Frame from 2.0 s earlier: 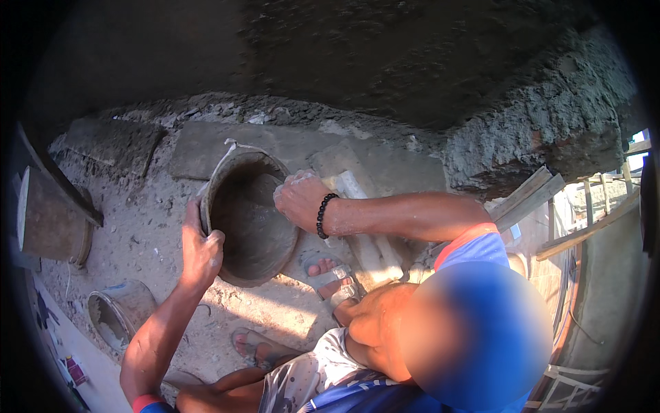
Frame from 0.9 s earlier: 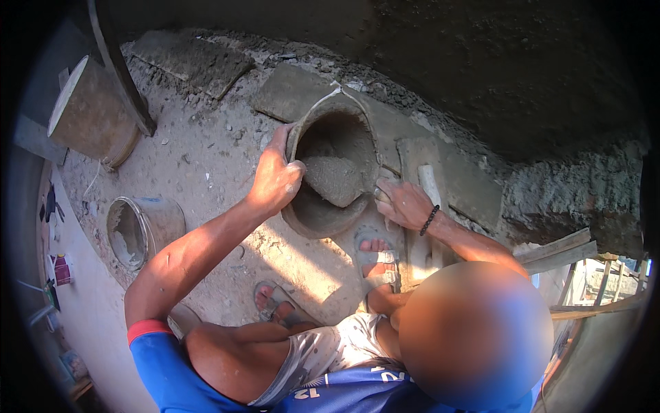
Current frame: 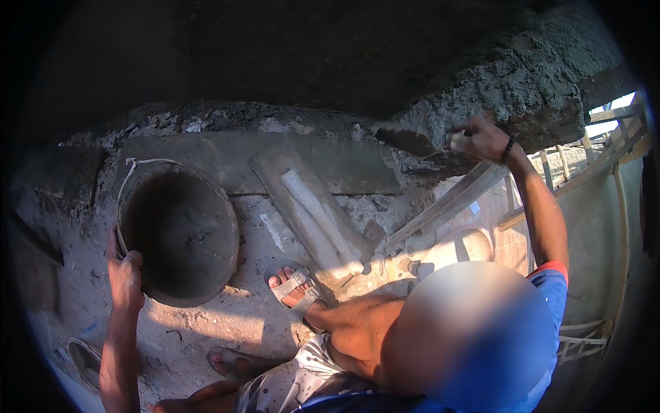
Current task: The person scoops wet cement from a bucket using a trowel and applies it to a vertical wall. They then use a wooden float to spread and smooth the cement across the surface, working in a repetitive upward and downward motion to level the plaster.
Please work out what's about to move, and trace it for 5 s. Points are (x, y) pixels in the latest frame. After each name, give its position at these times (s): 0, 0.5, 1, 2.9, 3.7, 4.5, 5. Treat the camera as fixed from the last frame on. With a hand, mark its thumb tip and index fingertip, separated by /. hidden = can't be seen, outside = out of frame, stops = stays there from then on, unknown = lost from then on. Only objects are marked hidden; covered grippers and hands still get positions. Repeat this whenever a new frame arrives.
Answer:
dark cement bucket with wire handle: (180, 235) (183, 233) (188, 240) (186, 225) (164, 243) (111, 256) (88, 262)
metal trowel with wooden handle: (421, 147) (346, 182) (214, 210) outside (90, 223) stops
wooden plastering float: (312, 215) (312, 215) (312, 215) (312, 215) (312, 215) (299, 185) (199, 131)
left hand: (136, 260)/(124, 222) (145, 259)/(135, 217) (157, 266)/(141, 228) (149, 252)/(137, 220) (132, 278)/(121, 254) (109, 304)/(107, 296) (117, 231)/(107, 217)
right hand: (472, 140)/(472, 132) (394, 194)/(386, 174) (240, 211)/(242, 208) outside (237, 202)/(229, 198) (316, 226)/(313, 215) (233, 186)/(228, 166)

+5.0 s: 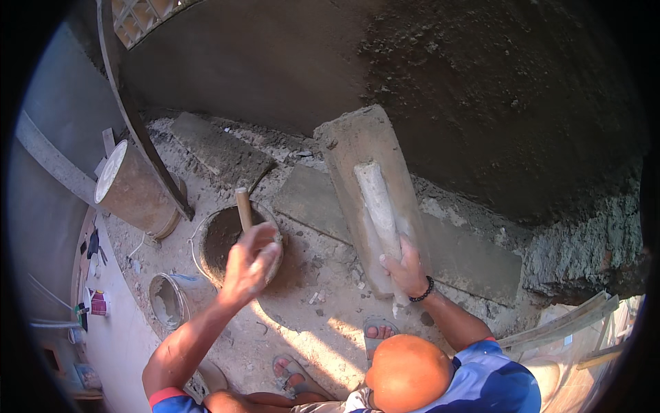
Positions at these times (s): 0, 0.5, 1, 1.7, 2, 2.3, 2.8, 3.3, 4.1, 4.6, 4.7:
wooden plastering float: (373, 199) (317, 113) (314, 70) (347, 60) (342, 63) (348, 63) (350, 57) (378, 57) (358, 86) (368, 38) (337, 44)
left hand: (275, 246)/(268, 228) (345, 141)/(329, 131) (325, 82)/(315, 80) (350, 76)/(336, 71) (351, 77)/(338, 72) (354, 83)/(340, 77) (353, 80)/(338, 73) (377, 86)/(361, 76) (362, 109)/(349, 103) (365, 61)/(348, 52) (343, 64)/(328, 59)
right hand: (384, 257)/(387, 237) (333, 180)/(338, 154) (431, 259)/(435, 241) (437, 272)/(441, 260) (436, 277)/(440, 262) (436, 270)/(441, 255) (432, 274)/(437, 265) (433, 275)/(437, 265) (433, 289)/(438, 277) (428, 282)/(432, 272) (426, 281)/(431, 271)

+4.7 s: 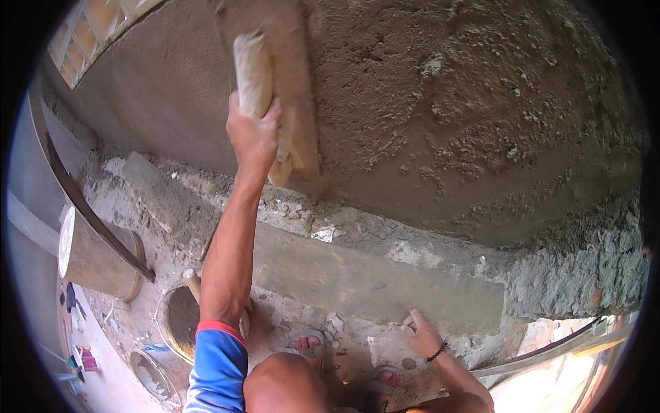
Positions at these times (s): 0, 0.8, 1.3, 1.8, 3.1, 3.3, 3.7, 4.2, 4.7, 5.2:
wooden plastering float: (266, 85) (246, 105) (273, 104) (273, 117) (322, 99) (300, 79) (280, 124) (340, 106) (417, 66) (300, 108)
left hand: (282, 105)/(263, 99) (261, 121)/(245, 118) (282, 130)/(261, 127) (289, 134)/(269, 128) (318, 121)/(297, 112) (299, 101)/(276, 93) (292, 140)/(274, 138) (343, 135)/(318, 129) (423, 99)/(386, 78) (318, 123)/(296, 119)
right hand: (404, 329)/(408, 316) (397, 328)/(401, 314) (399, 330)/(403, 319) (398, 327)/(401, 312) (402, 332)/(404, 315) (404, 332)/(406, 317) (404, 336)/(409, 320) (393, 329)/(397, 311) (399, 336)/(403, 317) (406, 345)/(412, 328)

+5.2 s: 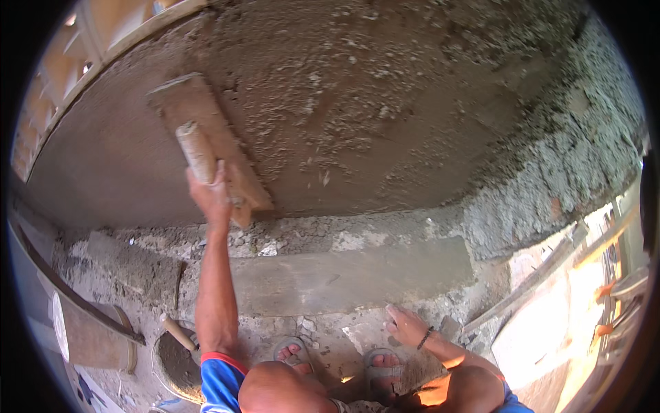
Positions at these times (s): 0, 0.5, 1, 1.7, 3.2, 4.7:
wooden plastering float: (206, 153) (257, 122) (288, 129) (181, 148) (210, 157) (376, 24)
left hand: (224, 160)/(207, 163) (263, 153)/(250, 134) (282, 161)/(268, 149) (193, 158)/(176, 160) (220, 164)/(201, 169) (364, 276)/(360, 254)
right hand: (387, 326)/(387, 308) (379, 330)/(375, 309) (375, 328)/(375, 310) (385, 325)/(384, 309) (368, 319)/(364, 303) (397, 37)/(391, 6)

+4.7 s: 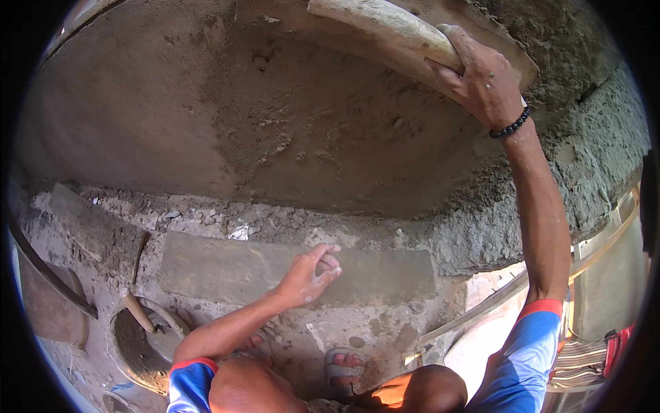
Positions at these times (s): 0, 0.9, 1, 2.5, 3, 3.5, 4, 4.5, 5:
wooden plastering float: (423, 39) (411, 32) (407, 17) (354, 106) (398, 120) (299, 145) (304, 173) (408, 86) (360, 209)
left hand: (337, 271)/(335, 249) (321, 272)/(319, 255) (315, 272)/(313, 252) (350, 277)/(349, 263) (315, 276)/(314, 260) (313, 271)/(311, 256) (311, 271)/(309, 254) (315, 273)/(313, 258) (316, 287)/(314, 272)
right hand: (437, 57)/(443, 30) (440, 50)/(438, 11) (420, 11)/outside (367, 125)/(368, 102) (433, 157)/(431, 133) (312, 171)/(309, 148) (314, 191)/(314, 179) (430, 124)/(436, 101) (387, 250)/(384, 222)

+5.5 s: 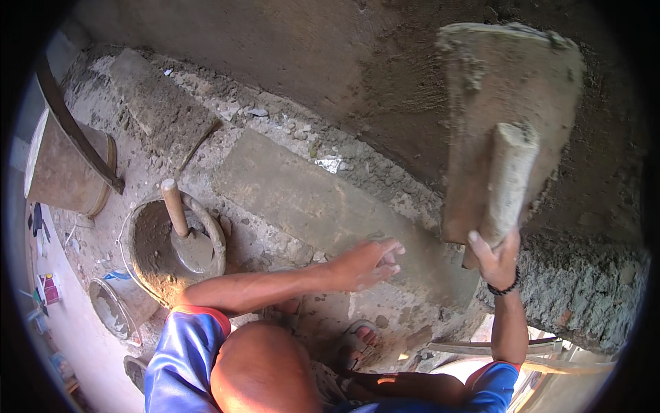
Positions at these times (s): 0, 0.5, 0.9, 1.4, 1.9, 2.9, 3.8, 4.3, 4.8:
wooden plastering float: (507, 150) (345, 176) (356, 151) (384, 154) (378, 144) (384, 134) (378, 116) (375, 103) (377, 84)
left hand: (395, 271)/(397, 250) (342, 176)/(340, 175) (341, 140)/(341, 144) (378, 150)/(376, 152) (368, 138)/(365, 140) (381, 134)/(379, 136) (379, 118)/(382, 122) (380, 111)/(381, 113) (393, 97)/(395, 105)
right hand: (468, 237)/(484, 207) (365, 232)/(368, 206) (385, 233)/(385, 209) (397, 192)/(401, 169) (387, 181)/(392, 159) (395, 178)/(401, 158) (389, 164)/(397, 143) (388, 157)/(398, 135) (389, 149)/(403, 126)

